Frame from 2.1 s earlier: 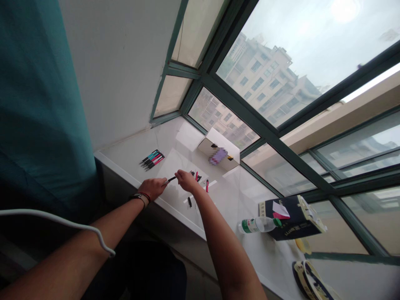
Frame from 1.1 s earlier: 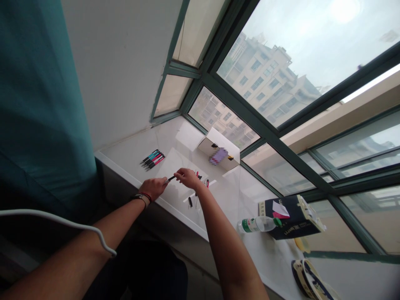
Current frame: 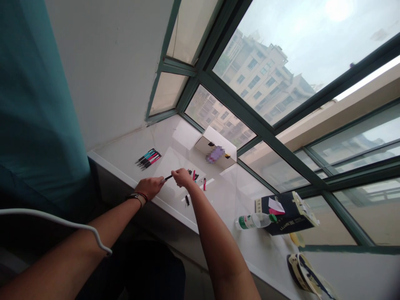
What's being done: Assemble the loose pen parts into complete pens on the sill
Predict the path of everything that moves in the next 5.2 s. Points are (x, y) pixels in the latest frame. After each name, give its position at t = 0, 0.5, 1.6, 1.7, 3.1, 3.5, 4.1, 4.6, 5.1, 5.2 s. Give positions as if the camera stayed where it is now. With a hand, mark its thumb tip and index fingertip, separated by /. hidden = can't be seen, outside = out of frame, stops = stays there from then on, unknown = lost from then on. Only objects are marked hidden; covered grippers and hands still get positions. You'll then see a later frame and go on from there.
left hand: (166, 182)/(161, 183) (165, 181)/(161, 183) (164, 181)/(162, 175) (164, 180)/(162, 173) (172, 185)/(170, 182) (179, 176)/(176, 175) (187, 176)/(185, 176) (181, 174)/(182, 174) stops
right hand: (172, 173)/(174, 181) (180, 172)/(180, 181) (208, 213)/(212, 208) stops

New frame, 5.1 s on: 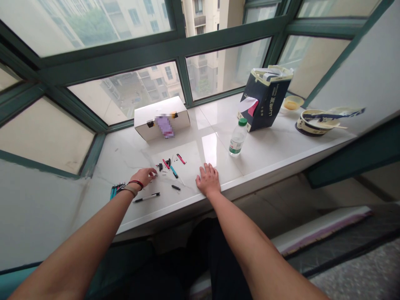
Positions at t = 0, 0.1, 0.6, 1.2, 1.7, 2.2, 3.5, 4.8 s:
black and white pen: (147, 197) (147, 197) (147, 197) (147, 197) (147, 197) (147, 197) (147, 197) (168, 262)
small pen tip: (156, 175) (156, 176) (157, 176) (152, 204) hidden hidden hidden (195, 262)
left hand: (155, 177)/(157, 174) (155, 177)/(157, 174) (154, 179)/(155, 177) (154, 205)/(154, 203) (161, 233)/(164, 229) outside/(173, 293) (143, 228)/(148, 215) (162, 285)/(170, 265)

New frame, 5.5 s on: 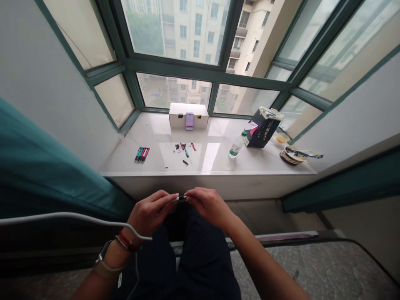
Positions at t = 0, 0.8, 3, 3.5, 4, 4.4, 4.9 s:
black and white pen: (176, 199) (173, 204) hidden hidden (174, 229) (169, 230) (168, 241)

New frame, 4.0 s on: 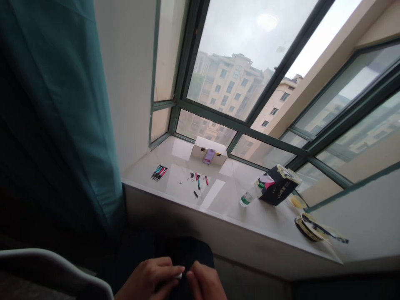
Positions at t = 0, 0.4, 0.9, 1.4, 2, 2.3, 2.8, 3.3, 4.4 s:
black and white pen: (179, 276) (183, 274) (184, 293) outside (170, 265) (170, 221) (167, 180) (173, 174) (180, 172)
left hand: (176, 284)/(185, 281) (171, 286)/(183, 274) (168, 298)/(177, 287) outside/(171, 298) (160, 266)/(161, 261) (164, 222)/(161, 223) (166, 183)/(164, 179) (169, 176)/(167, 176) (173, 177)/(174, 175)
right hand: (188, 271)/(190, 286) (183, 275)/(184, 285) (181, 294)/(179, 290) outside (187, 263)/(186, 276) (202, 219)/(201, 223) (208, 200)/(209, 194) stops

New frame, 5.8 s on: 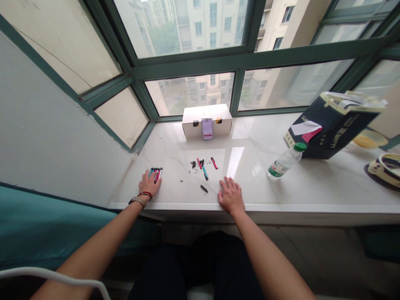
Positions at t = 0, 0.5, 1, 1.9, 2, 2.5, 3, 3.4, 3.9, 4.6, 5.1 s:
teal pen barrel: (205, 173) (205, 173) (205, 173) (205, 173) (205, 173) (205, 173) (205, 173) (202, 168) (181, 178) (181, 183) (182, 184)
left hand: (160, 178)/(156, 173) (160, 178)/(158, 181) (159, 179)/(157, 182) (162, 177)/(157, 171) (170, 178)/(168, 174) (191, 170)/(191, 171) (208, 174)/(204, 176) (202, 174)/(200, 176) (186, 181)/(181, 183) (186, 191)/(187, 181) (187, 193)/(187, 180)

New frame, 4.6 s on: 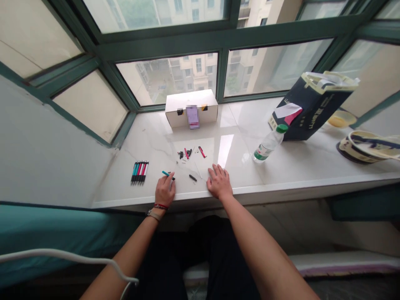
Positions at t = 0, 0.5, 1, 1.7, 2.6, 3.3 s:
thin pen refill: (199, 172) (199, 172) (199, 172) (184, 160) (177, 167) (193, 166)
right hand: (209, 179)/(208, 169) (209, 180)/(209, 170) (208, 176)/(208, 171) (182, 163)/(184, 163) (172, 170)/(175, 170) (192, 182)/(191, 182)

